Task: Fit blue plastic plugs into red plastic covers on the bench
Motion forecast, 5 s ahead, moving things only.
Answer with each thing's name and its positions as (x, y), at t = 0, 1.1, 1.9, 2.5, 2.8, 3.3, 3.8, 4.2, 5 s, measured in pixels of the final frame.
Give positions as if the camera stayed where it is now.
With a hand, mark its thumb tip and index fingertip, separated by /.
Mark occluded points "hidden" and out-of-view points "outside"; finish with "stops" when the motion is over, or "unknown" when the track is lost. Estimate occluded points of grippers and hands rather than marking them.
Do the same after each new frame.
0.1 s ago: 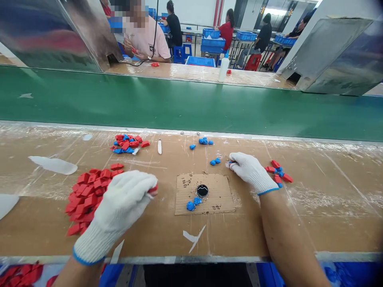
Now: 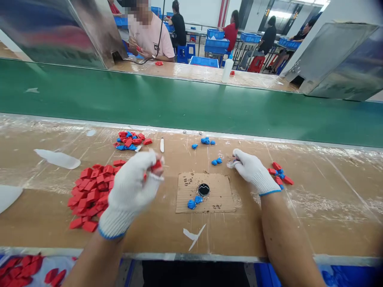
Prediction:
red plastic cover: (156, 166) (177, 153) (199, 176) (200, 180) (203, 190) (255, 174) hidden hidden hidden
blue plastic plug: hidden (215, 178) (216, 176) (209, 180) (215, 192) hidden hidden hidden hidden
red plastic cover: hidden hidden hidden hidden hidden hidden (145, 167) (174, 148) (178, 153)
blue plastic plug: (219, 161) (219, 161) (219, 161) (219, 161) (219, 161) (219, 161) (219, 161) (215, 169) (204, 190)
left hand: (158, 166)/(163, 163) (180, 155)/(174, 153) (201, 180)/(200, 173) (203, 182)/(199, 178) (205, 189)/(196, 187) (139, 178)/(140, 175) (142, 169)/(143, 171) (175, 146)/(174, 140) (179, 153)/(174, 152)
right hand: (235, 163)/(236, 165) (211, 176)/(214, 182) (215, 175)/(210, 172) (205, 177)/(206, 186) (208, 195)/(198, 193) (252, 170)/(257, 177) (268, 179)/(270, 179) (223, 164)/(220, 164) (213, 186)/(212, 194)

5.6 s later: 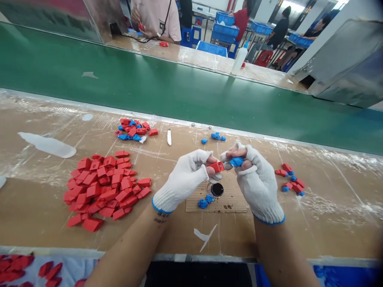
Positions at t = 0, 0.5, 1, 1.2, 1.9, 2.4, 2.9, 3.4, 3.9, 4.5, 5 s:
red plastic cover: (217, 167) (220, 171) (215, 168) (216, 170) (193, 149) (197, 147) (217, 165) (221, 169) (221, 173) (247, 185) hidden
blue plastic plug: (236, 162) (234, 168) (238, 167) (237, 169) (219, 189) (239, 175) (246, 167) (237, 169) (233, 173) (259, 184) hidden
left hand: (220, 168)/(213, 164) (223, 173)/(212, 170) (223, 176)/(210, 166) (220, 174)/(210, 170) (201, 155)/(186, 151) (202, 153)/(193, 149) (217, 169)/(220, 161) (221, 172)/(224, 165) (214, 176)/(224, 175) (245, 181)/(224, 181) (140, 189)/(150, 179)
right hand: (240, 159)/(228, 156) (239, 167)/(227, 163) (243, 167)/(231, 162) (243, 169)/(231, 162) (231, 185)/(230, 194) (239, 174)/(235, 177) (249, 166)/(239, 160) (240, 169)/(232, 166) (232, 173)/(230, 182) (264, 189)/(242, 176) (274, 193)/(281, 204)

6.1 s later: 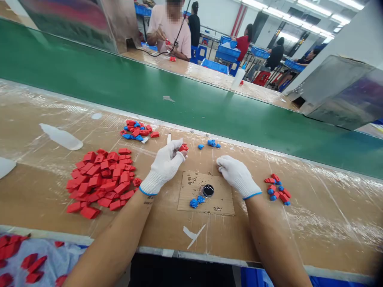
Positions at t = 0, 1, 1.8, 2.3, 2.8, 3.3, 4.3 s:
red plastic cover: (183, 148) (186, 149) (196, 159) (207, 173) (207, 174) (203, 175) (209, 172)
blue plastic plug: hidden (210, 191) (225, 167) (223, 173) (218, 175) stops
left hand: (186, 152)/(186, 147) (187, 153)/(191, 150) (197, 164)/(198, 158) (208, 177)/(209, 172) (207, 179)/(210, 172) (202, 178)/(201, 172) (211, 180)/(207, 177)
right hand: (224, 165)/(221, 170) (214, 192)/(211, 190) (224, 168)/(231, 166) (221, 174)/(231, 175) (218, 177)/(226, 179) (214, 180)/(225, 180) (214, 176)/(223, 180)

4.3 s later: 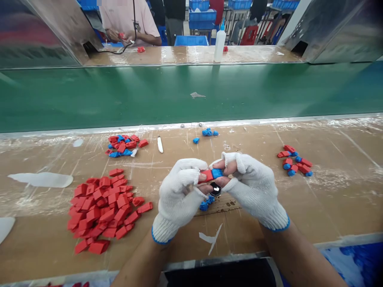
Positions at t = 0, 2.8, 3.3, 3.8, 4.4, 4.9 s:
handful of blue plastic plugs: hidden hidden hidden hidden outside (281, 180)
right hand: (214, 177)/(225, 181) outside outside (296, 271)/(297, 261) outside (277, 181)/(286, 181)

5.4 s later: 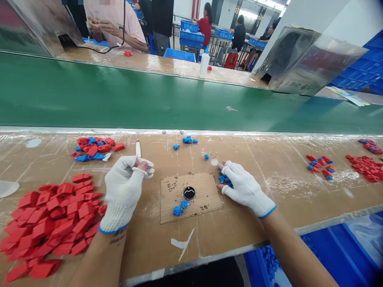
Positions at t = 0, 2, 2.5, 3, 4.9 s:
handful of blue plastic plugs: hidden hidden (315, 265) (235, 174) hidden

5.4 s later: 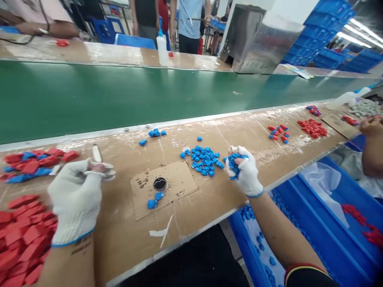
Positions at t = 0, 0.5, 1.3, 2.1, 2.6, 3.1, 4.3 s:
handful of blue plastic plugs: (235, 163) (209, 157) hidden hidden hidden hidden hidden
pile of red plastic covers: (24, 239) (24, 239) (24, 239) (16, 237) (66, 211) (85, 198) (73, 198)
right hand: (238, 161)/(240, 160) (209, 154)/(208, 146) (173, 125)/(172, 127) (195, 143)/(190, 141) (216, 164)/(213, 147) (213, 165)/(210, 156) (165, 171)/(160, 181)

